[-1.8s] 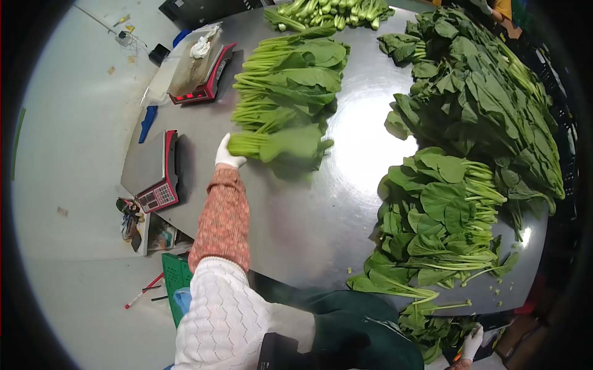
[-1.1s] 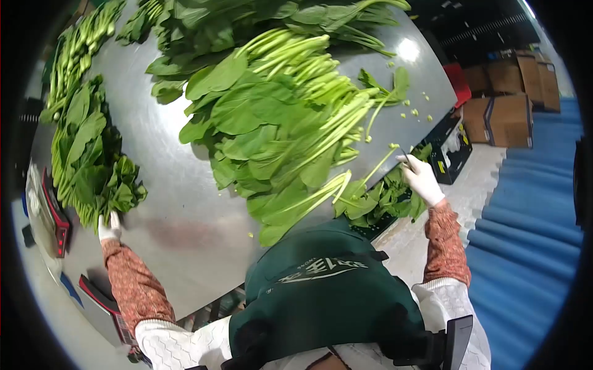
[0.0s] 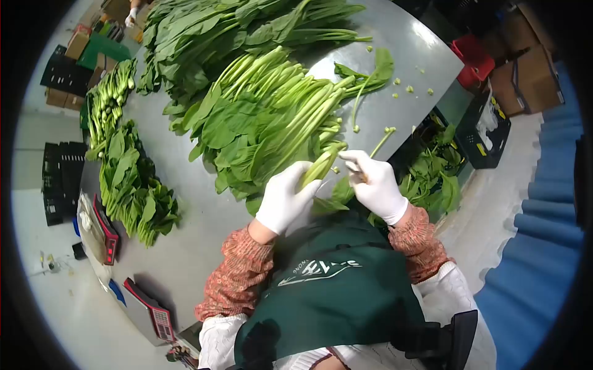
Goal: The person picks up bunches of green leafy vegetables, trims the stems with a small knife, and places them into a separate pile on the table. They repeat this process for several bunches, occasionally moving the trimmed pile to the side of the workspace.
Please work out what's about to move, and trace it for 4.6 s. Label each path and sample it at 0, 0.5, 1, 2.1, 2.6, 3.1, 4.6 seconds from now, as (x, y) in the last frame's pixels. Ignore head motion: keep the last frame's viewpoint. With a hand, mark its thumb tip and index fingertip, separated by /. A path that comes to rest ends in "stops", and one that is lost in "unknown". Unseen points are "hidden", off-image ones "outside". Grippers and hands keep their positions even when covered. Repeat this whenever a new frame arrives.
small knife with orange handle: (359, 173) (356, 162) (342, 159) hidden (331, 174) (349, 102) (361, 106)
bunch of leafy greens: (308, 180) (304, 188) (297, 188) (294, 181) (298, 197) (232, 184) (216, 189)
left hand: (319, 184)/(311, 168) (322, 191)/(321, 178) (287, 192)/(285, 182) (292, 177)/(290, 164) (295, 200)/(298, 181) (241, 165)/(235, 162) (127, 189)/(127, 174)
right hand: (351, 170)/(343, 150) (331, 177)/(326, 164) (327, 166)/(320, 158) (321, 147)/(313, 130) (310, 187)/(306, 179) (328, 89)/(331, 92) (342, 89)/(346, 88)

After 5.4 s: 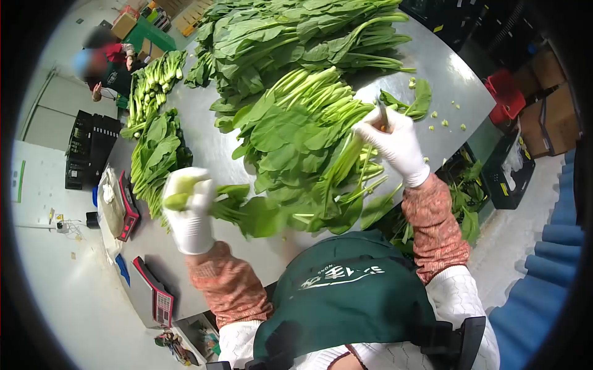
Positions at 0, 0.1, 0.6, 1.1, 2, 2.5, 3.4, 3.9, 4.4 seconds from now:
small knife with orange handle: (384, 118) (364, 147) (359, 164) (352, 183) (376, 125) (381, 111) (386, 118) (389, 122) (398, 162)
bunch of leafy greens: (227, 203) (264, 188) (304, 192) (315, 197) (253, 188) (248, 196) (259, 196) (263, 200) (331, 191)
broad leaves with stalks: hidden hidden hidden hidden (344, 148) (335, 152) (417, 190) hidden hidden
left hand: (206, 182)/(202, 175) (280, 187)/(274, 161) (318, 195)/(313, 181) (322, 205)/(319, 182) (269, 179)/(263, 171) (262, 188)/(254, 180) (273, 189)/(269, 182) (279, 193)/(275, 185) (339, 184)/(339, 163)
right hand: (357, 127)/(362, 128) (333, 151)/(341, 148) (349, 169)/(339, 142) (329, 192)/(315, 182) (389, 117)/(383, 107) (373, 116)/(377, 112) (471, 181)/(471, 176) (374, 121)/(375, 119) (376, 163)/(371, 155)

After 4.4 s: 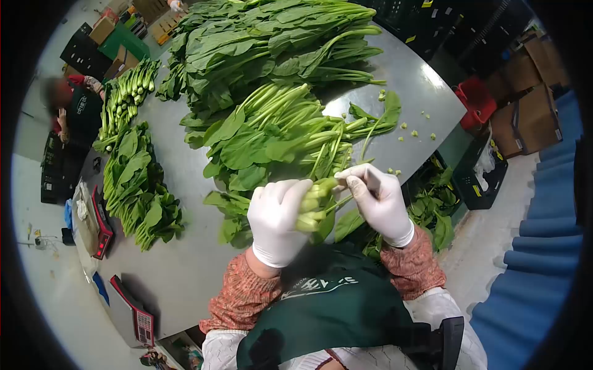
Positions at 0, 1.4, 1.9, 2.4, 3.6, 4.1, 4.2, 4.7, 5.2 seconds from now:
small knife with orange handle: (368, 180) (381, 191) (367, 201) (367, 197) hidden (423, 197) (414, 200) (359, 216) (387, 180)
bunch of leafy greens: (301, 208) (200, 245) (199, 257) (150, 223) (157, 224) stops
loose leaf with long stalk: (350, 222) hidden hidden hidden (364, 204) (397, 211) hidden hidden hidden
left hand: (309, 204)/(309, 183) (121, 251)/(119, 238) (147, 253)/(149, 254) (112, 242)/(122, 240) (113, 213)/(124, 208) (127, 226)/(136, 216) (142, 233)/(151, 223) (188, 244)/(193, 234) (240, 218)/(247, 213)
right hand: (346, 182)/(341, 174) (371, 176)/(365, 168) (356, 193)/(352, 188) (357, 191)/(354, 188) (359, 201)/(358, 194) (419, 193)/(424, 186) (394, 196)/(394, 184) (331, 216)/(332, 212) (375, 180)/(376, 175)

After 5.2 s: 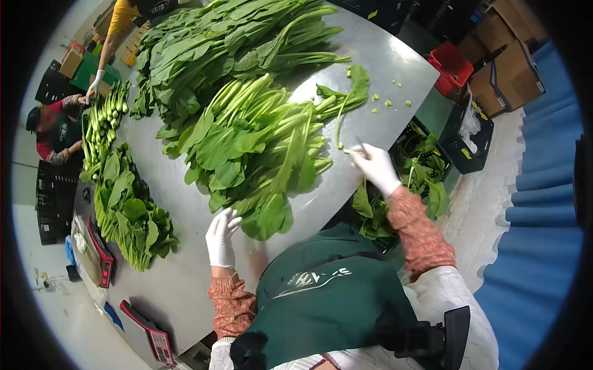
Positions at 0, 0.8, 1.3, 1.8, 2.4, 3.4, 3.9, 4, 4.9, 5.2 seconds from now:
small knife with orange handle: (364, 153) (332, 193) (333, 191) (335, 190) hidden (317, 143) (360, 181) (399, 167) (333, 104) (315, 89)
bunch of leafy greens: hidden (299, 173) (295, 198) (295, 206) (234, 194) (226, 172) (300, 205) (282, 200) (202, 218) (198, 199)
left hand: (223, 216)/(229, 210) (303, 172)/(302, 159) (297, 190)/(302, 184) (304, 207)/(308, 186) (236, 194)/(233, 185) (259, 169)/(246, 141) (307, 202)/(309, 187) (293, 206)/(285, 186) (207, 204)/(203, 200) (207, 187)/(203, 180)
right hand: (351, 155)/(353, 150) (312, 192)/(315, 186) (327, 160)/(324, 142) (316, 193)/(316, 189) (352, 146)/(346, 136) (283, 137)/(288, 130) (349, 153)/(341, 146) (407, 136)/(398, 133) (293, 84)/(292, 74) (293, 85)/(296, 85)

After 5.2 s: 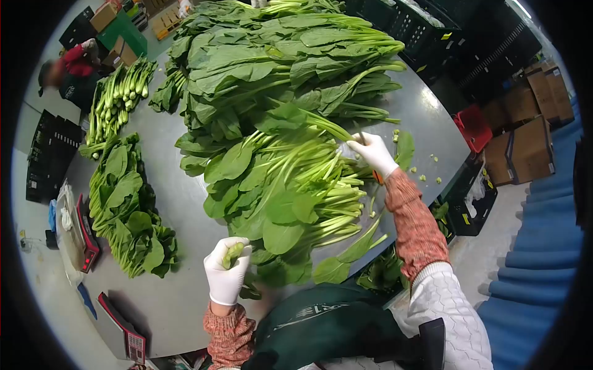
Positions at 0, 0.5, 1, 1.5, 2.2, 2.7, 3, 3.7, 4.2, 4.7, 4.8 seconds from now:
small knife with orange handle: (369, 155) (344, 255) (363, 238) (365, 193) (365, 140) (383, 142) (405, 144) hidden (359, 328) (379, 292) hidden
bunch of leafy greens: (236, 262) (299, 267) (302, 302) (206, 320) (212, 279) (224, 293) (228, 308) (223, 316) (257, 352) (313, 308) (326, 303)
left hand: (247, 250)/(244, 243) (303, 271)/(307, 254) (309, 296)/(308, 289) (192, 297)/(179, 288) (219, 264)/(210, 262) (234, 277)/(225, 275) (239, 292)/(231, 292) (237, 302)/(226, 302) (265, 338)/(254, 340) (321, 301)/(318, 297) (332, 300)/(334, 296)
right hand: (349, 144)/(350, 143) (318, 258)/(317, 246) (350, 237)/(347, 230) (421, 235)/(419, 237) (327, 133)/(321, 125) (353, 180)/(352, 173) (354, 178)/(346, 172) unknown

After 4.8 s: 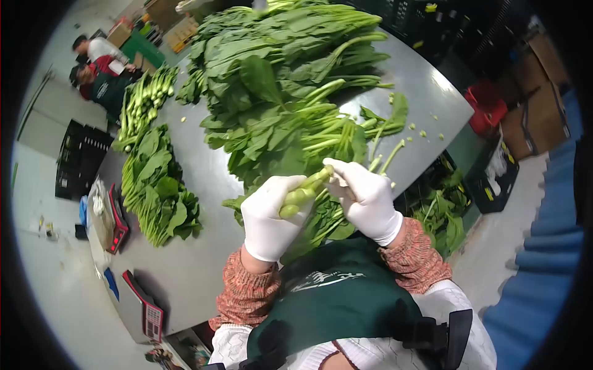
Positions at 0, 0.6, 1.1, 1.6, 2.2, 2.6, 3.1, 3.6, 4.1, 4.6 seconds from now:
small knife with orange handle: hidden hidden hidden hidden (336, 208) (357, 180) (369, 185) (380, 188) (388, 190) (393, 191)
bunch of leafy greens: (301, 196) (326, 209) (266, 217) (246, 212) (272, 195) (278, 196) (319, 200) (239, 209) (241, 218) (293, 209)
small leafy sprig: hidden hidden hidden hidden hidden hidden hidden (359, 159) (374, 150) (406, 159)
left hand: (308, 194)/(304, 180) (335, 210)/(336, 188) (280, 203)/(276, 190) (261, 205)/(256, 193) (256, 158)/(262, 141) (293, 190)/(288, 172) (325, 202)/(328, 184) (241, 193)/(241, 179) (239, 199)/(228, 187) (309, 203)/(304, 197)
right hand: (342, 182)/(330, 160) (359, 196)/(350, 191) (406, 176)/(406, 171) (337, 160)/(356, 161) (317, 206)/(310, 193) (344, 172)/(334, 159) (337, 191)/(332, 174) (448, 180)/(453, 167) (387, 179)/(391, 180) (376, 175)/(379, 179)

